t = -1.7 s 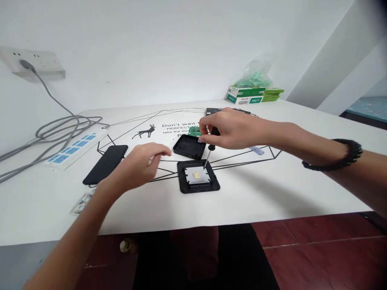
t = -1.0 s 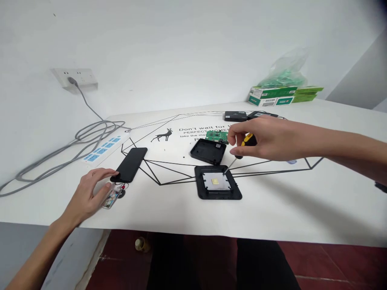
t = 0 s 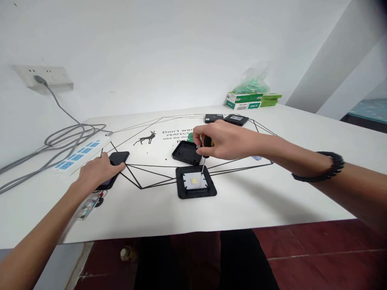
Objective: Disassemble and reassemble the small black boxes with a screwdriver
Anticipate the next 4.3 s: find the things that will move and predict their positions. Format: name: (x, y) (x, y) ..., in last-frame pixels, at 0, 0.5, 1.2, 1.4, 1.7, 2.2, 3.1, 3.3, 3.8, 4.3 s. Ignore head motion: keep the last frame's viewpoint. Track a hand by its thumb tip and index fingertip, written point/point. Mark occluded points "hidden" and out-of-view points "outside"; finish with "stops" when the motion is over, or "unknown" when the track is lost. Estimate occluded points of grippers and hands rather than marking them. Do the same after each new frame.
black and yellow screwdriver: (207, 147) (221, 138) (217, 151) (210, 153) (204, 152) (198, 152) (225, 158) (221, 158) (218, 157) (212, 156)
left hand: (125, 162)/(109, 162) (167, 157)/(167, 157) (178, 158)/(176, 160) (177, 155)/(175, 157) (173, 151)/(171, 156) (169, 148)/(167, 152) (180, 176)/(184, 168) (180, 176)/(183, 169) (179, 171)/(183, 168) (92, 189)/(94, 178)
right hand: (201, 152)/(203, 147) (212, 135)/(221, 135) (211, 145)/(222, 150) (204, 147)/(215, 153) (199, 147)/(207, 152) (193, 151)/(200, 155) (219, 155)/(228, 159) (217, 156)/(223, 159) (214, 159)/(217, 161) (207, 159)/(208, 157)

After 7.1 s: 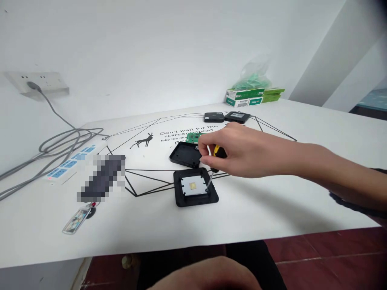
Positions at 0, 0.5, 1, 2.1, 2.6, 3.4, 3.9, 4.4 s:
black and yellow screwdriver: (216, 163) (218, 164) (216, 163) (215, 168) (210, 166) (212, 170) stops
right hand: (209, 164)/(209, 161) (210, 164)/(212, 160) (210, 167)/(211, 163) (206, 170)/(204, 163) (202, 171)/(200, 163) (209, 172)/(204, 165) (206, 171)/(203, 162) (204, 172)/(199, 165)

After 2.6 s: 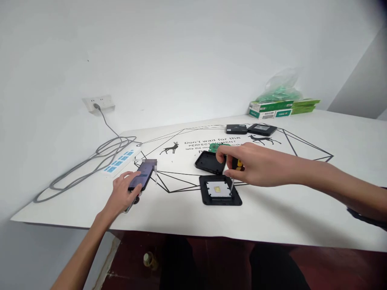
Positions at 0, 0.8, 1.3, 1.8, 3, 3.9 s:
black and yellow screwdriver: (236, 172) (237, 175) (237, 176) (238, 176) (264, 183) (264, 183)
left hand: (141, 183)/(142, 175) (128, 186)/(135, 183) unknown
right hand: (229, 175)/(227, 168) (235, 176)/(230, 170) (232, 175)/(229, 168) (230, 176)/(226, 170) (231, 146)/(230, 148) (234, 148)/(240, 152)

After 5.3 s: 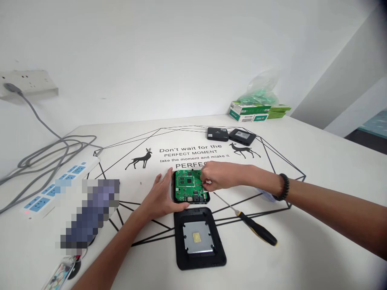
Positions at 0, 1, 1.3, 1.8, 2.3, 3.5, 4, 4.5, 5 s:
smartphone with key charm: (92, 213) (92, 213) (92, 213) (92, 213) (95, 211) (99, 229) (99, 229) (97, 234) (90, 241)
left hand: (187, 205)/(175, 168) (189, 207)/(183, 179) (190, 206)/(185, 180) (146, 201)/(147, 183) (98, 221)/(73, 208) (112, 233)/(98, 209) (111, 233)/(96, 209) (115, 244)/(108, 224) (91, 265)/(67, 243)
right hand: (209, 185)/(216, 187) (207, 185)/(212, 191) (207, 183)/(207, 189) (201, 172)/(199, 172) (212, 170)/(211, 166) (213, 176)/(210, 170) stops

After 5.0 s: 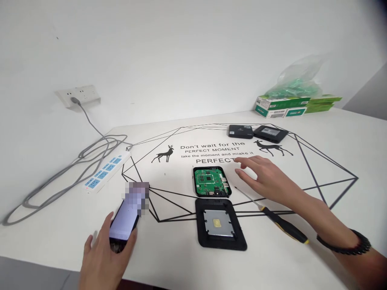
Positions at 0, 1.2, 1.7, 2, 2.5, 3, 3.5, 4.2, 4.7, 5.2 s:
smartphone with key charm: (129, 213) (126, 194) stops
black box cover with metal plate: (219, 224) (219, 224) (219, 224) (219, 224) (219, 224) (214, 223) (213, 214) (223, 193) (215, 178) (222, 167)
black box shell: (212, 182) (212, 182) (212, 182) (212, 182) (212, 182) (212, 182) (211, 181) (219, 174) (213, 197) (216, 194)
right hand: (237, 169)/(233, 163) (238, 170)/(236, 175) (240, 168)/(237, 171) (241, 168)/(239, 173) (241, 169)/(239, 174) (223, 260)/(211, 227) (220, 232)/(216, 229) (227, 170)/(230, 182) (217, 198)/(214, 165) (224, 189)/(222, 160)

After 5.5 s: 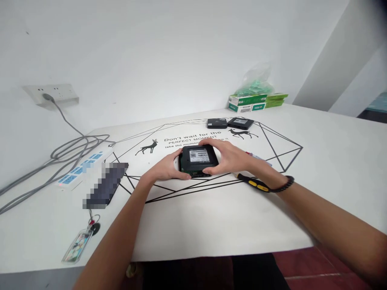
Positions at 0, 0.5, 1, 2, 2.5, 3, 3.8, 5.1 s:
black box cover with metal plate: (199, 157) (196, 166) (195, 166) (194, 165) (195, 166) (194, 165) (189, 166) (184, 163)
black box shell: (197, 169) (194, 174) (194, 173) (194, 173) (195, 172) (194, 172) (189, 174) (184, 168)
left hand: (190, 178)/(191, 150) (189, 188)/(181, 151) (189, 189)/(182, 152) (189, 188)/(185, 156) (190, 185)/(186, 154) (190, 185)/(186, 154) (190, 185)/(188, 153) (188, 186)/(192, 158)
right hand: (204, 170)/(197, 147) (202, 179)/(195, 156) (199, 180)/(194, 155) (200, 181)/(193, 154) (199, 181)/(191, 153) (198, 180)/(191, 155) (187, 172)/(189, 173) (179, 169)/(185, 160)

